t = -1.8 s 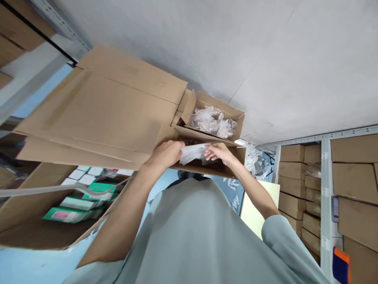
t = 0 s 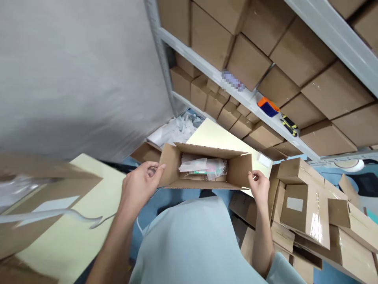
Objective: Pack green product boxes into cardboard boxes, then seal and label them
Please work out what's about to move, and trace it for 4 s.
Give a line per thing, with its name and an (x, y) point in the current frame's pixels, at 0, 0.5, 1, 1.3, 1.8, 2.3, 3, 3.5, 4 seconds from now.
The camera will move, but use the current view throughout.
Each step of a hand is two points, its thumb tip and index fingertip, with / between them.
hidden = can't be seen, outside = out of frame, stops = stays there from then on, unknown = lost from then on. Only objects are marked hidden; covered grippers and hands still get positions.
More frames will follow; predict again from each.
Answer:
long cardboard box: (205, 167) (243, 150) (247, 142) (245, 143) (245, 144) (245, 150) (242, 152) stops
clear plastic packing bag: (203, 166) (241, 148) (242, 145) (242, 145) (242, 145) (242, 145) hidden hidden hidden
left hand: (163, 167)/(159, 171) (221, 138)/(215, 141) (230, 131)/(224, 127) (227, 135)/(220, 128) (224, 141)/(224, 139) (233, 149)/(226, 142) (232, 137)/(228, 138) (233, 141)/(230, 138) (239, 143)/(232, 139)
right hand: (250, 171)/(250, 178) (271, 162)/(270, 169) (274, 157)/(273, 159) (274, 147)/(273, 147) (270, 143)/(271, 147) (269, 144)/(268, 149) (262, 158)/(262, 158) (259, 159)/(260, 159) (260, 161)/(260, 162)

